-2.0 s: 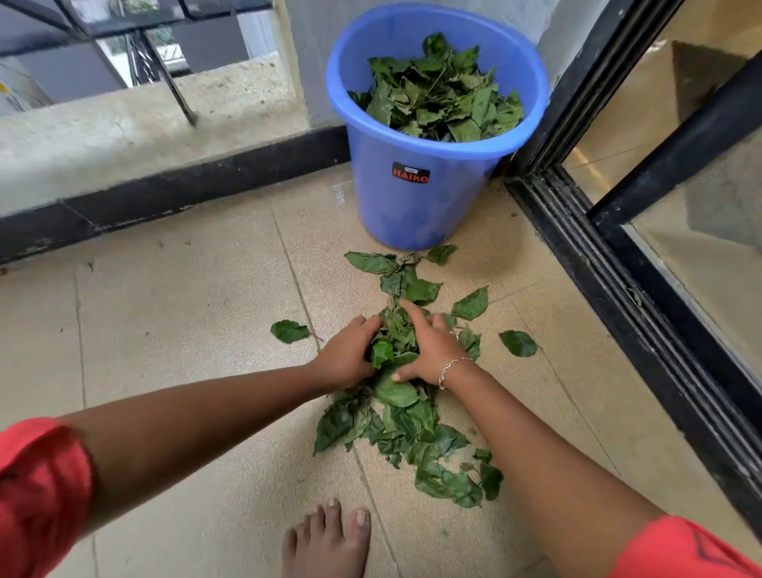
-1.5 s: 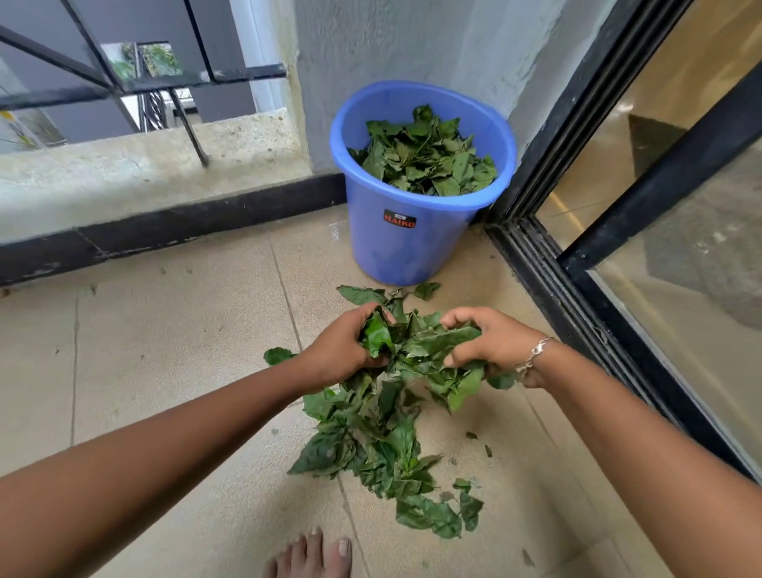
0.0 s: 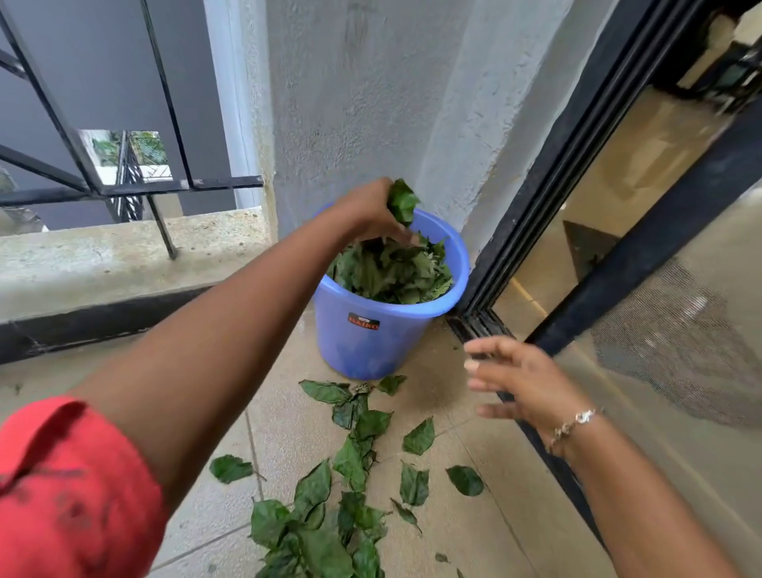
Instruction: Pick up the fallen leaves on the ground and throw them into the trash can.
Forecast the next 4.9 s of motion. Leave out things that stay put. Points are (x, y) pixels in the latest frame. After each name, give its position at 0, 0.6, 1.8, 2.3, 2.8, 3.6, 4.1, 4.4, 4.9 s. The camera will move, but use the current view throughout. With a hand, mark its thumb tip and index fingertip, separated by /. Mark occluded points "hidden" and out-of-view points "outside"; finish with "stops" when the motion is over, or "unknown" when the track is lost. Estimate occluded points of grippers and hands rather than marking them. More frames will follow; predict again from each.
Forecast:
pile of green leaves: (399, 209) (337, 533) (342, 528) (341, 483) (350, 481) (348, 238) (351, 487) (351, 487) (337, 501)
left hand: (417, 239)/(396, 198) (329, 425)/(321, 400) outside/(284, 460) outside (338, 485)/(339, 462) (359, 236)/(347, 204) (388, 220)/(360, 197) (379, 475)/(381, 445) outside
right hand: (462, 368)/(461, 354) (395, 464)/(392, 423) outside/(455, 563) (331, 546)/(354, 437) (383, 506)/(373, 480) (403, 193)/(419, 188) (461, 374)/(458, 363) (427, 481)/(429, 437) (375, 448)/(348, 401)

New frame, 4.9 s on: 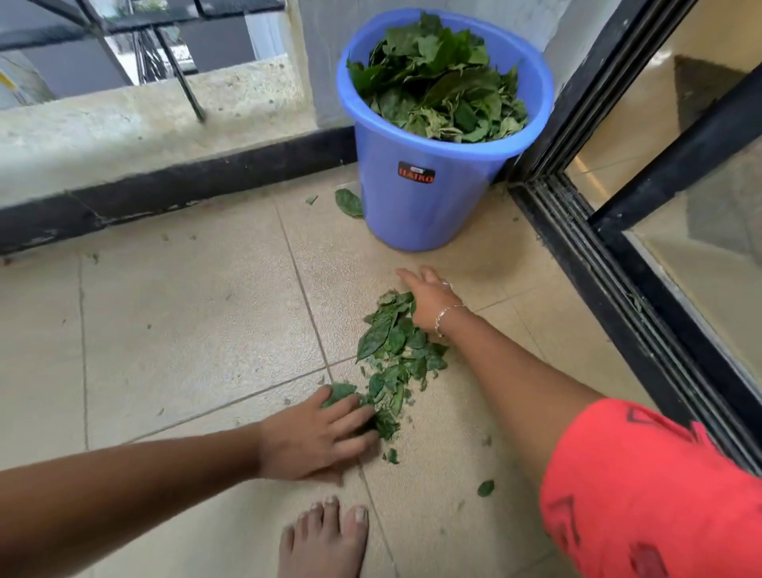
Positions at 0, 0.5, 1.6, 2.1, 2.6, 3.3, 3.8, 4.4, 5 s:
pile of green leaves: (391, 358) (391, 371) (469, 93) (394, 399) (394, 399) (387, 403) (385, 388) (389, 380) (377, 369)
left hand: (353, 504)/(378, 438) (375, 408)/(349, 323) (460, 106)/(442, 76) (305, 193)/(292, 162) (252, 318)/(262, 274) (266, 339)/(264, 275) (270, 349)/(273, 286) (371, 449)/(380, 441) (361, 423)/(347, 335)
right hand: (426, 313)/(397, 270) (401, 404)/(412, 317) (466, 108)/(467, 46) (413, 53)/(405, 27) (345, 231)/(326, 202) (388, 378)/(355, 335) (388, 475)/(362, 480) (493, 481)/(559, 499) (395, 364)/(431, 331)

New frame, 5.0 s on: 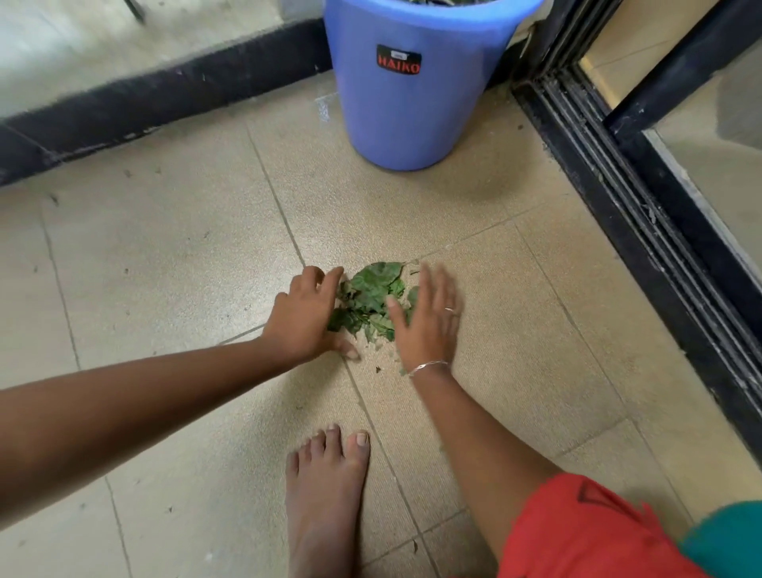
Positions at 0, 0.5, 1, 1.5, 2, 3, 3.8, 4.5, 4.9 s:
pile of green leaves: (371, 300) (350, 309) (411, 263) outside (378, 300) (321, 329) (366, 316) (368, 312) (341, 312)
right hand: (390, 294)/(427, 257) (350, 331)/(359, 294) (404, 259)/(400, 266) outside (515, 13)/(511, 18) (321, 343)/(339, 333) outside (350, 313)/(400, 246) (328, 347)/(305, 309)

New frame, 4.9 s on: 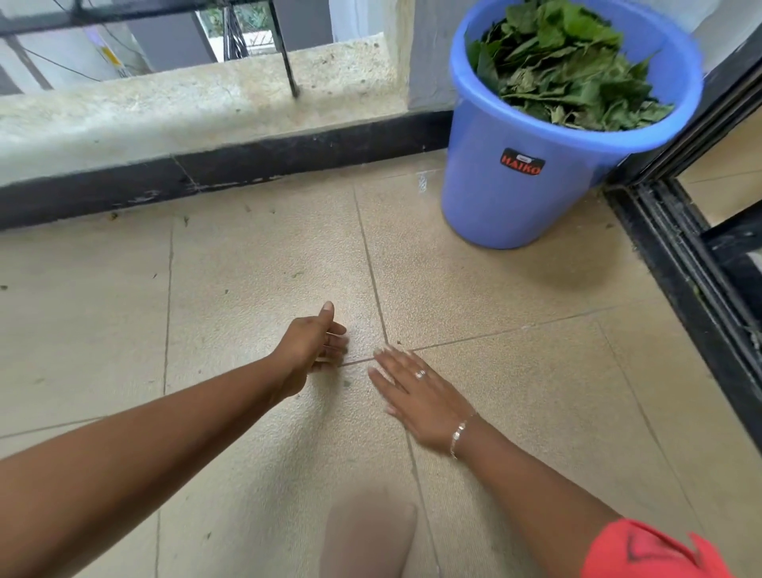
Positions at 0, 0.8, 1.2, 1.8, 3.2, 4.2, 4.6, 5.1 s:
pile of green leaves: (414, 372) (362, 360) (307, 350) (319, 367) (357, 370) (357, 387) (418, 356) outside
left hand: (331, 300)/(349, 331) (364, 334)/(383, 356) (312, 331)/(327, 338) (323, 342)/(339, 357) (352, 329)/(379, 361) (357, 353)/(381, 382) (412, 325)/(445, 342) outside
right hand: (390, 403)/(375, 359) (419, 355)/(405, 333) (354, 378)/(412, 333) (391, 433)/(382, 428) (364, 375)/(360, 365) (450, 435)/(454, 428) (433, 346)/(435, 338) (519, 336)/(537, 334)

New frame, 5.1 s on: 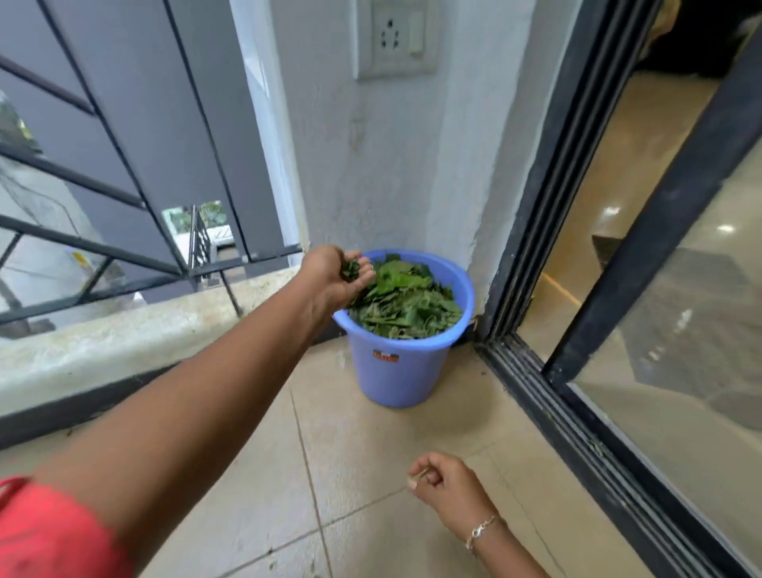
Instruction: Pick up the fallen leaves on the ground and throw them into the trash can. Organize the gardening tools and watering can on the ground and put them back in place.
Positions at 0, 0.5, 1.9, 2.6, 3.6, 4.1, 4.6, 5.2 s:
left hand: (341, 267)/(357, 258) (420, 212)/(430, 240) (346, 465)/(348, 458) unknown
right hand: (404, 487)/(410, 483) (412, 469)/(421, 470) outside/(438, 551) unknown

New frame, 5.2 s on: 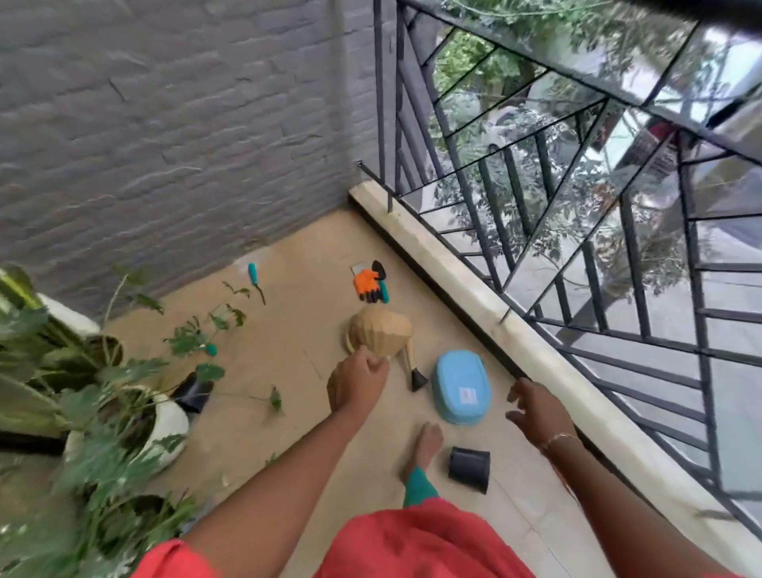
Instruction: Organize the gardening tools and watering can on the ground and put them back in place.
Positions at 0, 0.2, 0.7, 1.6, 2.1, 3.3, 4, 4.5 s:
lobed green leaf: hidden hidden (480, 298) (478, 361) (493, 361) outside outside outside
left hand: (385, 356)/(377, 371) (408, 320)/(400, 324) (447, 309)/(443, 309) (452, 341)/(447, 342) (478, 347)/(477, 342) outside outside outside
right hand: (504, 419)/(509, 405) (505, 363)/(507, 354) (511, 324)/(511, 320) (481, 364)/(483, 357) (492, 365)/(494, 367) outside outside outside

